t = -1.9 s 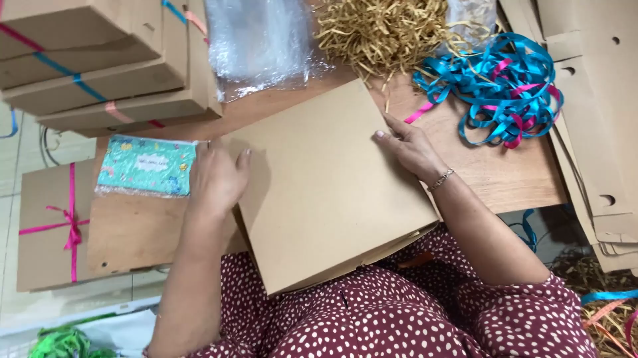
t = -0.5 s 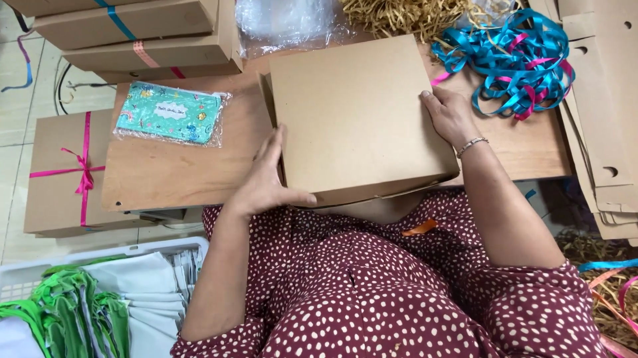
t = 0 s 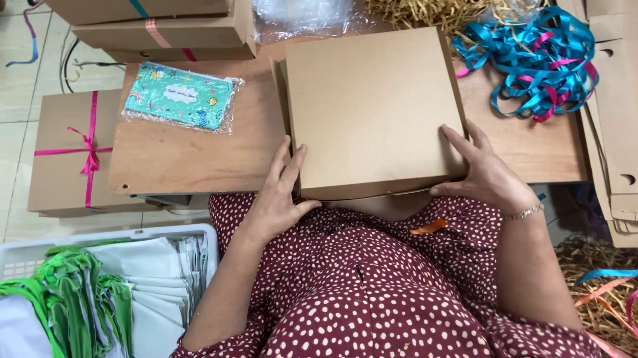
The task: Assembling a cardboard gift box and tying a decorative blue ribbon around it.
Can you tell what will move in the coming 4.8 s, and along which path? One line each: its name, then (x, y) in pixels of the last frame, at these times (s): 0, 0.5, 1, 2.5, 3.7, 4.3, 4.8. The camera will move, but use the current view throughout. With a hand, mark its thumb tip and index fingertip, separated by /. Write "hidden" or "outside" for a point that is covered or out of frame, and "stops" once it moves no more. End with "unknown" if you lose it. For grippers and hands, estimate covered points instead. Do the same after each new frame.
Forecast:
plain brown cardboard gift box: (371, 111) (373, 111) (377, 106) stops
left hand: (319, 207)/(304, 145) (315, 201)/(304, 150) (319, 193)/(296, 167) (303, 189)/(294, 175) (308, 196)/(304, 183) (310, 196)/(305, 184) (308, 200)/(299, 170)
right hand: (434, 197)/(445, 128) (440, 182)/(449, 137) (356, 184)/(358, 145) (318, 183)/(303, 174) (327, 187)/(308, 180) (320, 184)/(312, 179) (325, 207)/(314, 174)

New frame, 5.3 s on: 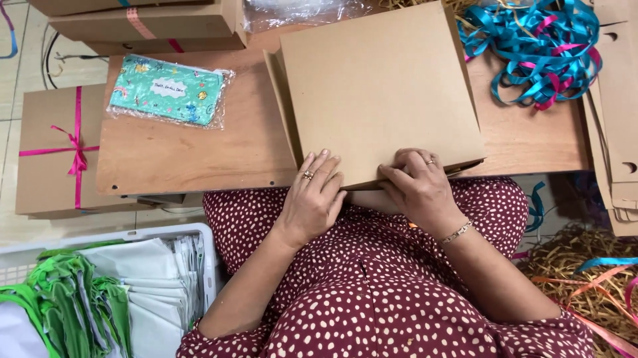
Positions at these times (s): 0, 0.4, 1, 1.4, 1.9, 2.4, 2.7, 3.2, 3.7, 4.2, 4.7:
plain brown cardboard gift box: (377, 94) (379, 96) (377, 101) (377, 100) (424, 65) (344, 50) (345, 64) (341, 69) (364, 63) (354, 89) (342, 85)
left hand: (351, 194)/(344, 175) (351, 191)/(342, 178) (309, 144)/(272, 125) (308, 135)/(292, 127) (335, 108)/(322, 92) (355, 94)/(341, 70) (276, 94)/(282, 62) (254, 120)/(251, 103) (314, 93)/(268, 77) (281, 87)/(280, 95) (281, 86)/(258, 72)
right hand: (380, 181)/(381, 170) (432, 187)/(440, 157) (483, 137)/(496, 129) (461, 152)/(467, 136) (506, 166)/(569, 113) (419, 178)/(416, 169) (383, 186)/(364, 172) (337, 217)/(342, 181) (347, 189)/(343, 166) (435, 129)/(449, 118) (428, 142)/(438, 125)

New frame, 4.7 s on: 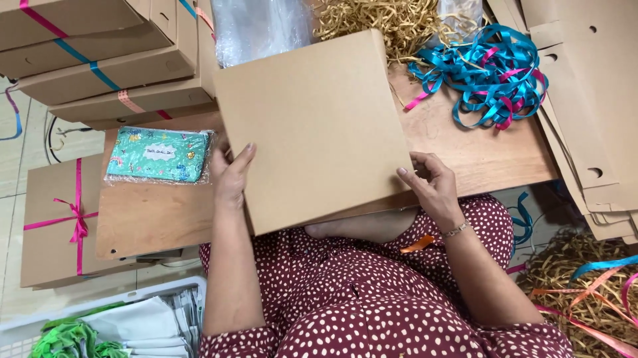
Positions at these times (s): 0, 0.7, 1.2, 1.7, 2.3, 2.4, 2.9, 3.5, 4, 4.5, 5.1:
plain brown cardboard gift box: (314, 131) (330, 151) (338, 144) (339, 142) (339, 146) (337, 146) (335, 155) (330, 156) (333, 143) (339, 137) (337, 138)
left hand: (259, 140)/(237, 129) (266, 159)/(245, 137) (268, 149)/(258, 132) (270, 140)/(263, 131) (268, 145)/(267, 134) (266, 144)/(267, 134) (263, 144)/(263, 134) (251, 140)/(252, 142) (267, 133)/(255, 140) (326, 170)/(273, 131) (309, 222)/(313, 172)
right hand: (401, 171)/(408, 155) (420, 63)/(423, 64) (429, 47)/(430, 57) (432, 35)/(415, 49) (428, 53)/(423, 46) (426, 54)/(429, 54) (419, 52)/(411, 71) (402, 72)/(396, 79) (387, 103)/(389, 114) (401, 102)/(414, 98) (398, 203)/(401, 159)

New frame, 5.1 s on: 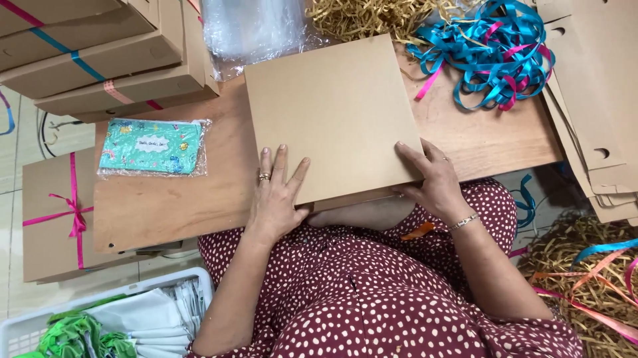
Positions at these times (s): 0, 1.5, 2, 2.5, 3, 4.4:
left hand: (306, 211)/(308, 161) (326, 173)/(293, 143) stops
right hand: (396, 190)/(399, 145) (374, 167)/(387, 132) stops

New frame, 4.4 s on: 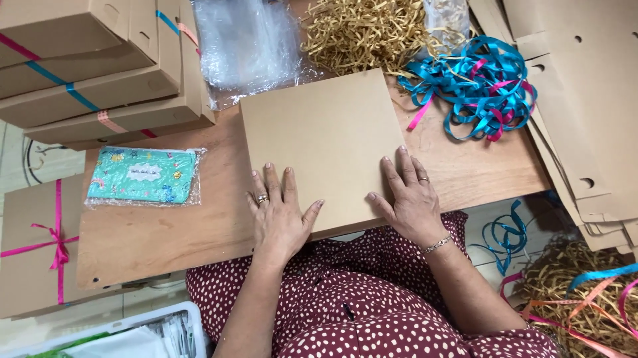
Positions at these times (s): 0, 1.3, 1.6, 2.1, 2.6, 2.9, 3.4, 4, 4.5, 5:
long blue satin ribbon strand: hidden hidden (440, 133) (390, 146) (353, 159) (334, 151) (347, 183) (314, 165) (326, 159) (250, 153)
left hand: (322, 203)/(288, 172) (341, 184)/(313, 156) (357, 174)/(352, 161) (359, 164)/(365, 169) (175, 144)/(185, 148) (232, 157)/(210, 144) (323, 192)/(324, 190) (280, 148)/(248, 135) (285, 158)/(284, 159) (224, 155)/(228, 166)
right hand: (369, 197)/(385, 161) (442, 139)/(456, 125) (432, 142)/(439, 143) (375, 197)/(377, 197) (539, 152)/(523, 153) (473, 158)/(470, 158) (394, 189)/(395, 187) (422, 150)/(429, 154) (419, 164)/(422, 166) (421, 163)/(449, 121)

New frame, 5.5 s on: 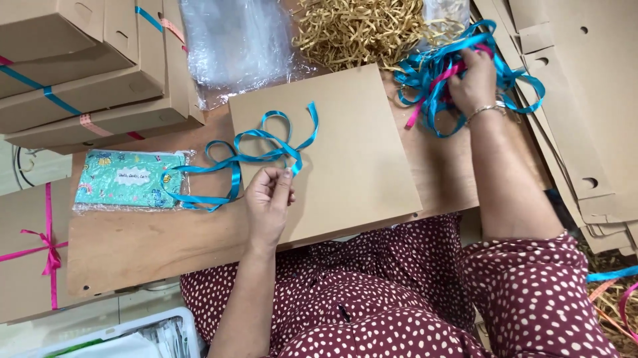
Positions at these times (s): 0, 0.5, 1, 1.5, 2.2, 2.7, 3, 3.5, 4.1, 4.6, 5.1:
long blue satin ribbon strand: (254, 157) (274, 156) (309, 173) (356, 187) (348, 191) (361, 221) (369, 221) (368, 208) (369, 188) (369, 198) (360, 170)
left hand: (289, 172)/(290, 181) (342, 189)/(345, 193) (332, 207)/(333, 215) (321, 199)/(322, 207) (329, 195)/(335, 193) (351, 219)/(348, 231) (353, 217)/(346, 234) (338, 214)/(344, 213) (316, 209)/(307, 213) (342, 188)/(340, 186) (313, 188)/(313, 185)
right hand: (456, 76)/(460, 51) (452, 101)/(461, 76) (397, 183)/(396, 189) (476, 138)/(480, 148) (434, 150)/(445, 127) (382, 202)/(379, 204) (389, 204)/(390, 203) (394, 202)/(397, 200) (491, 149)/(495, 147) (420, 149)/(416, 132) (417, 151)/(413, 158)

